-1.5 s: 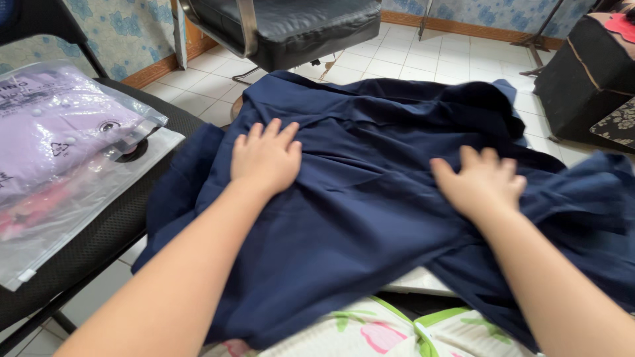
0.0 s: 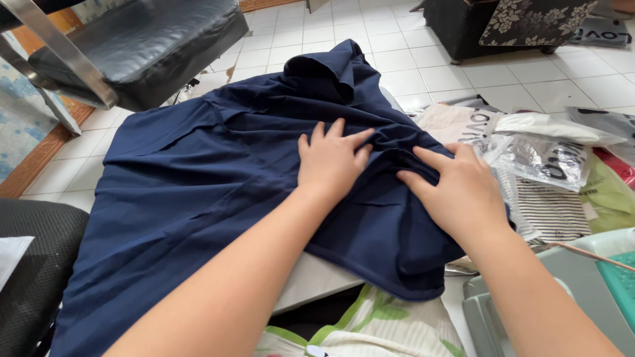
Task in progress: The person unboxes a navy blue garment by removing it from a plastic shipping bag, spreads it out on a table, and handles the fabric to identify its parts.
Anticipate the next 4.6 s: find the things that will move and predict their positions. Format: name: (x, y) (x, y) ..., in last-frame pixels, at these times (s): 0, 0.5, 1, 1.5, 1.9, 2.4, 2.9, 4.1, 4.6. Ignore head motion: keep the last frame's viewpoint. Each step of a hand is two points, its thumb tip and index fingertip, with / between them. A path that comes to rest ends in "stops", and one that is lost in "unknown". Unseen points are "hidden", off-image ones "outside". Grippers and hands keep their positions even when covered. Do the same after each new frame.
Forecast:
navy blue garment: (268, 183) (261, 191) (217, 200) (197, 171) (220, 181) (229, 175) (249, 148) (234, 152) (231, 170)
left hand: (370, 149)/(371, 129) (375, 175)/(381, 160) (159, 160)/(165, 149) (224, 241)/(145, 157) (112, 181)/(125, 173) (98, 181)/(133, 171) (173, 144)/(192, 149) (313, 110)/(295, 78) (299, 107)/(284, 92)
right hand: (403, 179)/(420, 152) (416, 188)/(433, 179) (239, 252)/(234, 208) (221, 171)/(228, 164) (302, 99)/(271, 67) (303, 153)/(314, 127) (345, 71)/(351, 63) (329, 92)/(334, 85) (329, 104)/(324, 86)

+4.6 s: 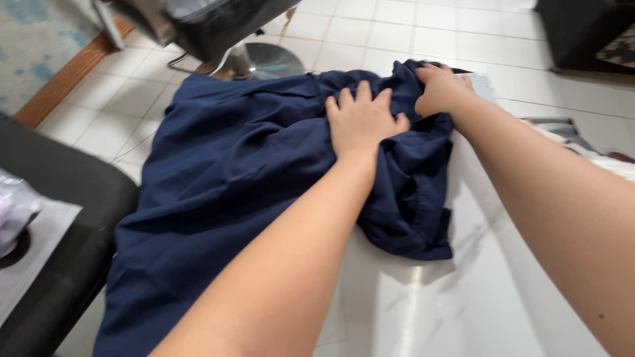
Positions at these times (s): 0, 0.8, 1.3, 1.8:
navy blue garment: (293, 159) (236, 204) (255, 227) (303, 219)
left hand: (403, 117)/(387, 90) (304, 166)/(292, 133) (156, 173)/(180, 156) (259, 236)/(230, 159)
right hand: (424, 110)/(422, 84) (401, 180)/(379, 156) (327, 181)/(329, 161) (410, 154)/(394, 143)

